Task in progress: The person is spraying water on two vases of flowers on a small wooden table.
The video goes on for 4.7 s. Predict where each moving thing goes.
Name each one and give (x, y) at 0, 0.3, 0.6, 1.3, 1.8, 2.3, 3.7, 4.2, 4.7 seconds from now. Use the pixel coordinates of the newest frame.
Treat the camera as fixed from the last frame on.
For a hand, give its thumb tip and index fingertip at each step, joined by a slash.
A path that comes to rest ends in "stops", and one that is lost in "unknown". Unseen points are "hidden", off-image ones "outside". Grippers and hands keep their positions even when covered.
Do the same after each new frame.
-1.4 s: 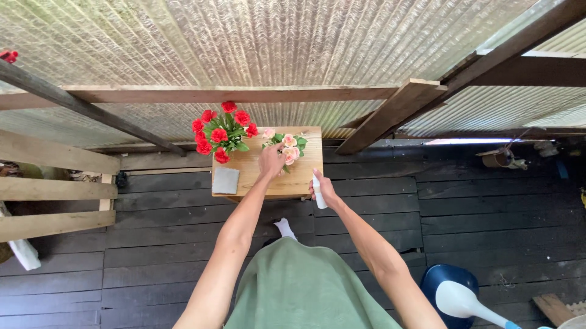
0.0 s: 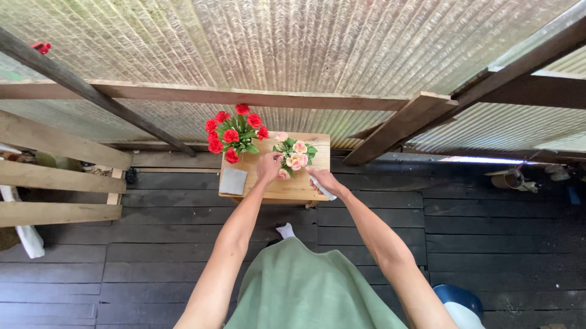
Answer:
white spray bottle: (324, 189) (324, 173) (318, 177) (314, 184) (315, 191) (306, 193) (290, 196) (265, 184) (267, 179)
left hand: (282, 158)/(283, 155) (277, 155)/(276, 153) (268, 161)/(268, 159) (276, 158)/(276, 157) (265, 173)/(265, 172) (264, 194)/(263, 195) (293, 191)/(289, 190) (266, 173)/(269, 175) (268, 168)/(273, 175)
right hand: (305, 169)/(310, 185) (328, 147)/(319, 162) (312, 169)/(315, 166) (306, 188)/(312, 175) (310, 196)/(318, 185) (302, 199)/(305, 186) (324, 194)/(324, 186) (308, 183)/(309, 177) (315, 185)/(314, 182)

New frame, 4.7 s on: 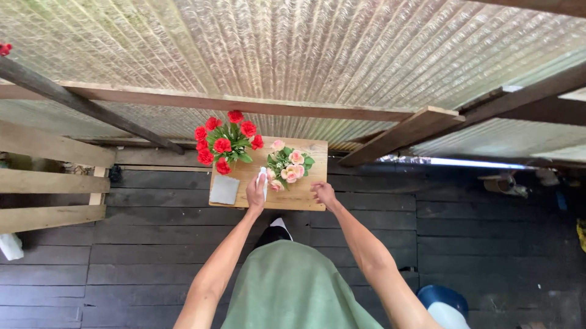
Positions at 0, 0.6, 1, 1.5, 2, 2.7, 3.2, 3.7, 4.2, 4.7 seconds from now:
left hand: (263, 172)/(268, 179) (261, 176)/(262, 182) (260, 175)/(262, 179) (260, 169)/(264, 171) (259, 175)/(262, 179) (267, 178)/(269, 183) (270, 180)/(275, 185) (270, 173)/(278, 187) (277, 173)/(280, 186) (280, 180)/(274, 176)
right hand: (310, 188)/(309, 185) (309, 186)/(308, 182) (297, 184)/(299, 173) (288, 183)/(296, 165) (288, 179)/(299, 168) (301, 206)/(313, 188) (300, 183)/(299, 179) (295, 178)/(295, 173) (295, 178)/(295, 173) (294, 172)/(294, 171)

